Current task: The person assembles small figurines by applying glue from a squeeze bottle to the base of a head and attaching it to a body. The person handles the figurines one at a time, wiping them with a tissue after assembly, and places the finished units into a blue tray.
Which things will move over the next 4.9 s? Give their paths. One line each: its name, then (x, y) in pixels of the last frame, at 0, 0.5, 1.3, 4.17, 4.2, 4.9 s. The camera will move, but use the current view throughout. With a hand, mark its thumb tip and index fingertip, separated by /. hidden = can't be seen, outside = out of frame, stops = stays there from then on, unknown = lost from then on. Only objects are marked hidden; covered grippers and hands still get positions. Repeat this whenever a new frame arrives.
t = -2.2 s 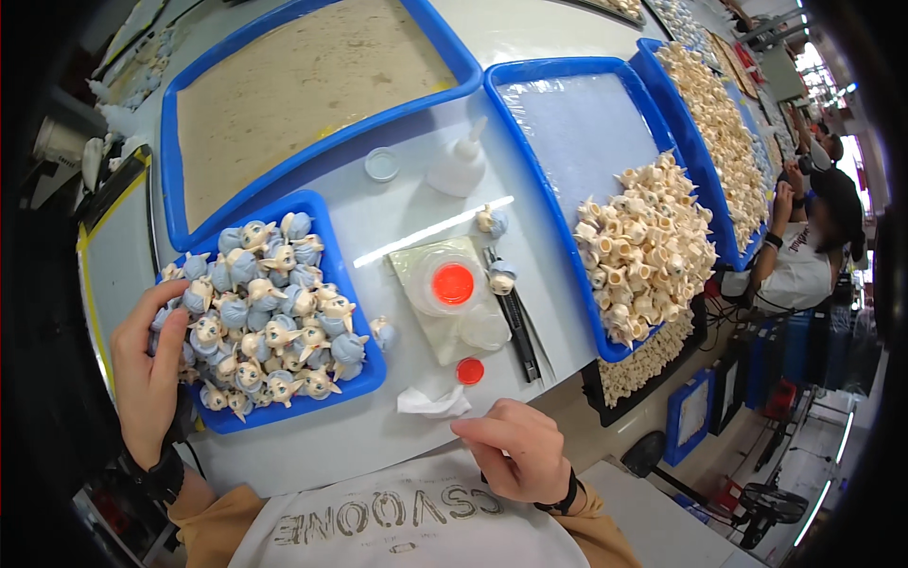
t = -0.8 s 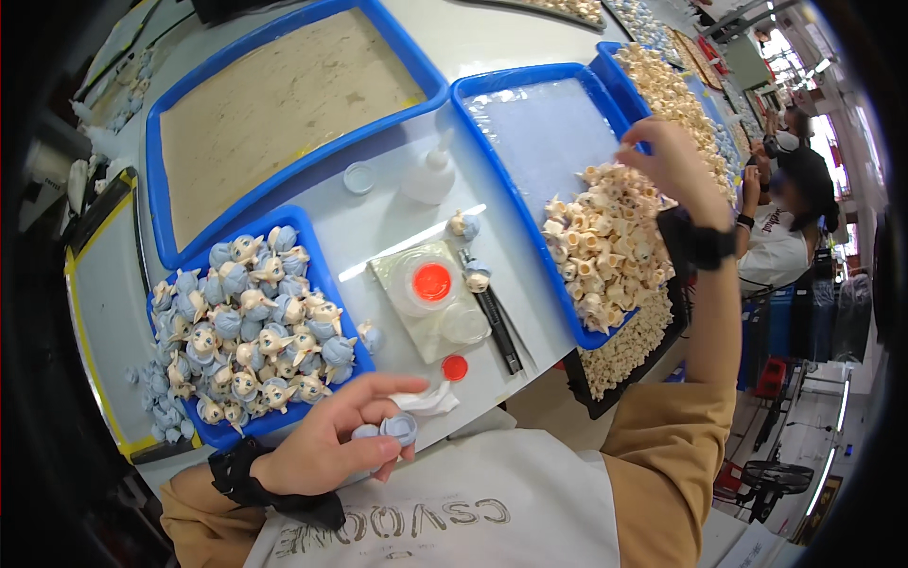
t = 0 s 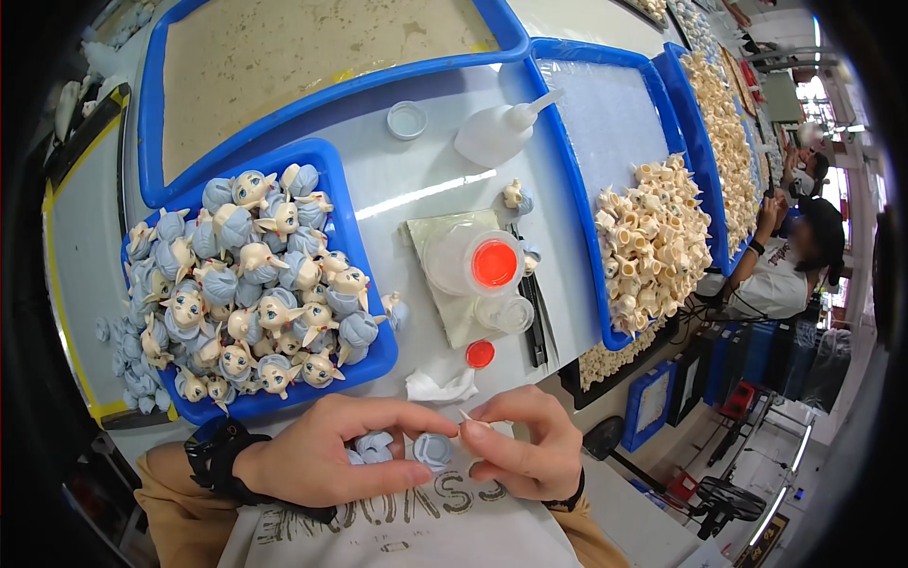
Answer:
bunch of light blue hair pieces: (400, 450) (388, 444) (396, 432) (392, 427) (392, 428) (375, 431)
cream figurine head: (475, 427) (548, 337) (524, 323) (527, 395) (516, 418) (420, 437)
left hand: (427, 480)/(450, 429) (422, 476)/(437, 417) (416, 453)/(441, 407) (408, 437)/(421, 408) (409, 436)/(420, 409) (402, 435)/(404, 411)
right hand: (464, 468)/(462, 431) (544, 352)/(568, 326) (529, 344)/(534, 311) (507, 407)/(541, 383) (495, 429)/(531, 406) (411, 476)/(424, 437)

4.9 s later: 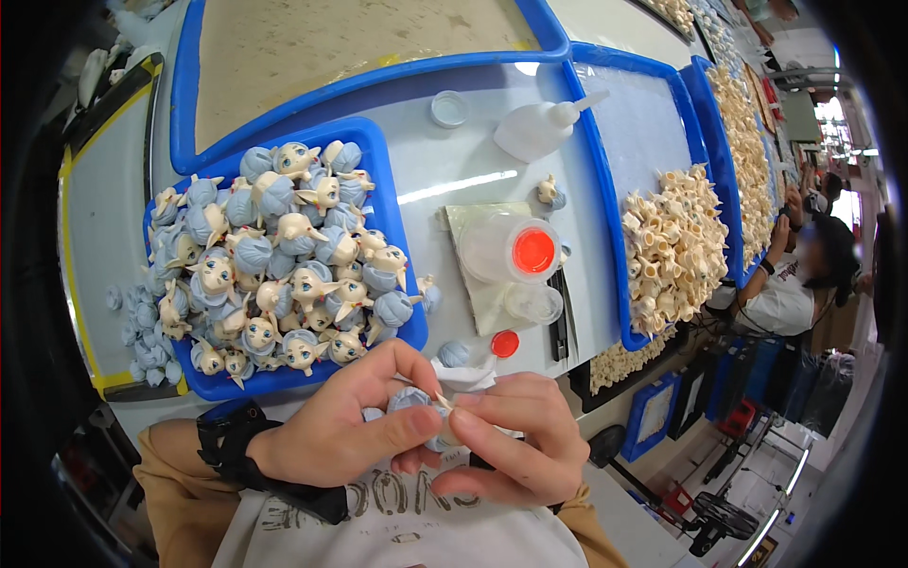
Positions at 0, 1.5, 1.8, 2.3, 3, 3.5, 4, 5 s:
bunch of light blue hair pieces: (403, 412) (315, 392) (334, 423) (418, 440) (407, 415) (406, 430) (406, 447) (403, 463)
single light blue hair piece: (454, 354) (454, 354) (458, 355) (454, 369) (461, 385) hidden hidden hidden
crumpled white tissue: (467, 373) (467, 373) (467, 373) (467, 373) (467, 373) (419, 381) (456, 386) (456, 386)
left hand: (432, 416)/(432, 394) (294, 294)/(368, 307) (348, 374)/(389, 375) (417, 457)/(443, 433) (418, 442)/(428, 409) (411, 429)/(422, 403) (434, 479)/(446, 446) (418, 507)/(448, 460)
right hand: (433, 461)/(456, 418) (443, 363)/(458, 315) (450, 373)/(465, 347) (460, 391)/(470, 379) (453, 413)/(469, 398) (444, 414)/(448, 386) (438, 471)/(452, 452) (677, 454)/(689, 429)

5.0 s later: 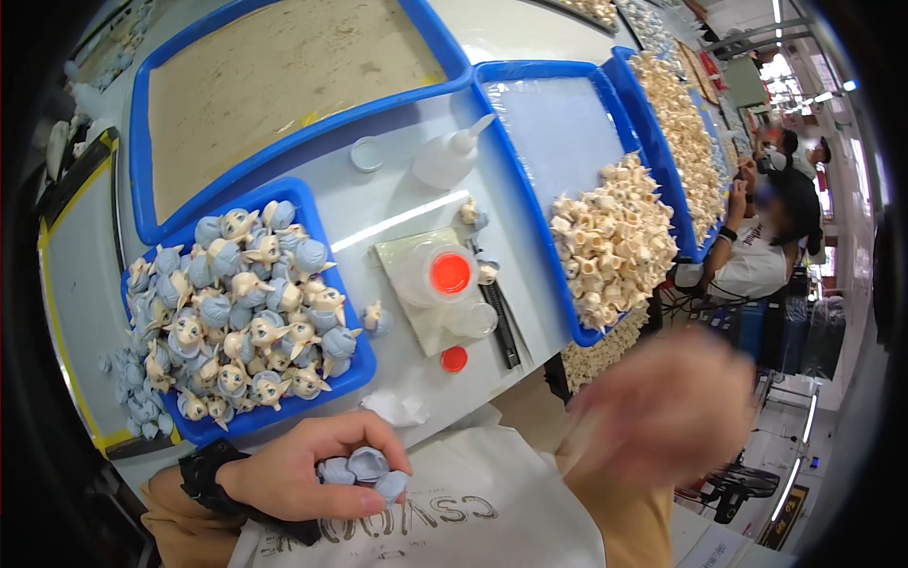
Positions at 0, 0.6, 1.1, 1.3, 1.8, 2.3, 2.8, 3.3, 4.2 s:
bunch of light blue hair pieces: (363, 471) (362, 443) (361, 432) (360, 430) (361, 427) (360, 428) (363, 424) (351, 433) (195, 439)
cream figurine head: (582, 437) (493, 418) (494, 324) (490, 322) (483, 319) (487, 321) (466, 421) (419, 427) hidden
left hand: (383, 508)/(403, 465) (374, 461)/(404, 430) (374, 446)/(402, 418) (371, 439)/(399, 416) (378, 440)/(401, 416) (367, 438)/(400, 418) (374, 430)/(402, 401) (389, 447)/(403, 396) (136, 377)/(244, 376)
right hand: (596, 429)/(590, 403) (487, 440)/(500, 394) (486, 341)/(505, 307) (483, 338)/(503, 306) (481, 336)/(489, 302) (481, 337)/(497, 308) (437, 452)/(473, 401) (411, 454)/(420, 412) (295, 386)/(275, 309)

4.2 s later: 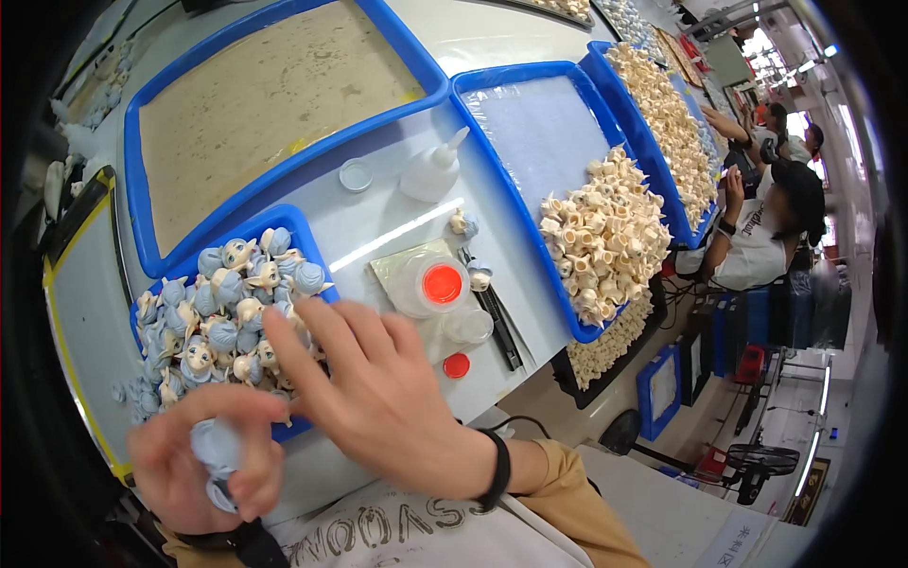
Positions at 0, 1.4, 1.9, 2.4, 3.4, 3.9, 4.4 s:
bunch of light blue hair pieces: (217, 457) (375, 442) (375, 441) (359, 446) (377, 441) (377, 442) (361, 443)
cream figurine head: hidden (422, 449) (541, 365) (496, 331) (488, 332) (506, 369) (424, 436)
left hand: (157, 402)/(261, 396) (397, 450)/(416, 425) (391, 461)/(412, 414) (353, 429)/(369, 405) (386, 441)/(415, 420) (385, 453)/(405, 414) (394, 446)/(414, 411)
right hand: (309, 402)/(286, 331) (417, 466)/(401, 437) (521, 384)/(547, 346) (491, 348)/(505, 315) (489, 349)/(499, 320) (487, 389)/(517, 361) (428, 455)/(428, 427)

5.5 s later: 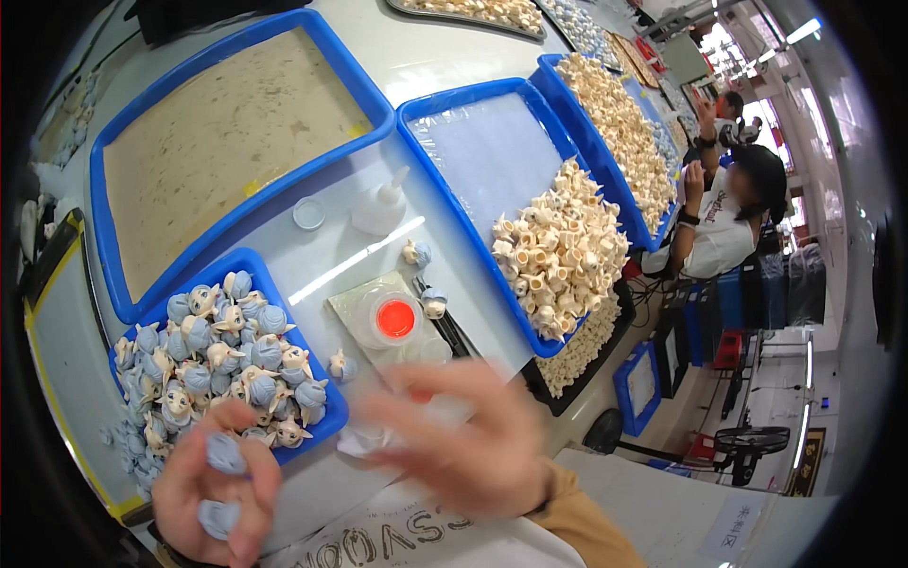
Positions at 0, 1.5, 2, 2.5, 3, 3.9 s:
bunch of light blue hair pieces: (223, 483) (347, 499) (349, 509) (366, 501) (359, 476) (335, 494)
cream figurine head: hidden (375, 507) (466, 356) (447, 351) (458, 359) (401, 500)
left hand: (182, 411)/(237, 411) (354, 505)/(374, 474) (338, 482)/(401, 475) (348, 486)/(397, 479) (350, 484)/(383, 455) (370, 481)/(395, 483)
right hand: (392, 442)/(381, 393) (385, 518)/(391, 505) (468, 370)/(477, 339) (449, 368)/(448, 339) (458, 375)/(468, 349) (378, 531)/(385, 475)

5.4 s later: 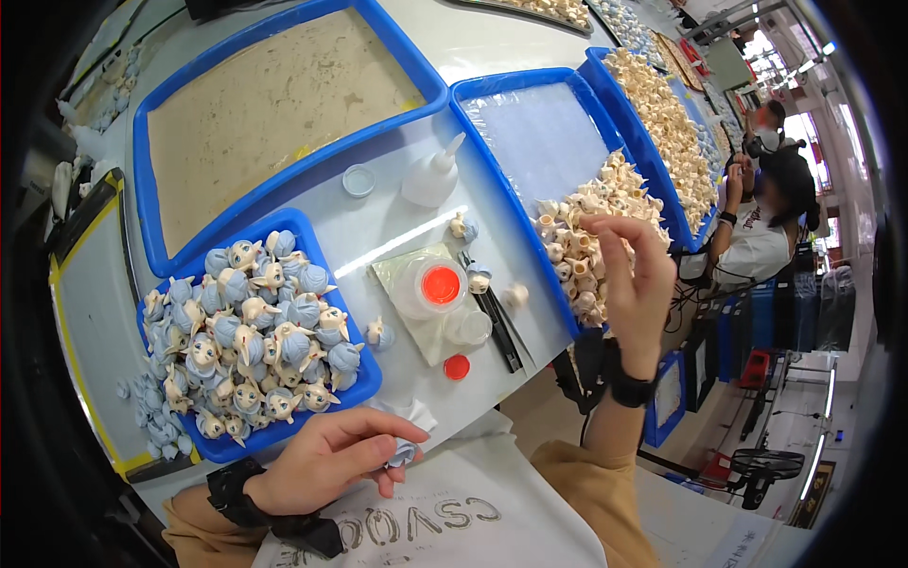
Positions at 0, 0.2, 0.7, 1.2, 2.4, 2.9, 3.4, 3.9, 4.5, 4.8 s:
bunch of light blue hair pieces: (399, 452) (399, 448) (394, 439) (408, 468) (382, 454) (388, 438) (358, 437) (352, 444) (343, 452) (380, 456)
cream figurine head: (516, 295) (529, 356) (447, 386) (471, 444) (478, 329) (494, 334) (417, 436) (393, 444) hidden hidden
left hand: (387, 443)/(413, 436) (392, 447)/(414, 432) (381, 442)/(406, 423) (407, 479)/(432, 461) (397, 464)/(413, 434) (372, 438)/(394, 404) (395, 457)/(403, 407) (379, 479)/(375, 443) (337, 433)/(386, 425) (378, 473)/(405, 442)
right hand: (601, 230)/(597, 220) (565, 306)/(570, 284) (499, 412)/(518, 377) (464, 457)/(471, 447) (487, 348)/(486, 315) (497, 352)/(505, 325) (419, 459)/(433, 423) (390, 464)/(381, 424) (576, 222)/(578, 199) (566, 190)/(567, 177)

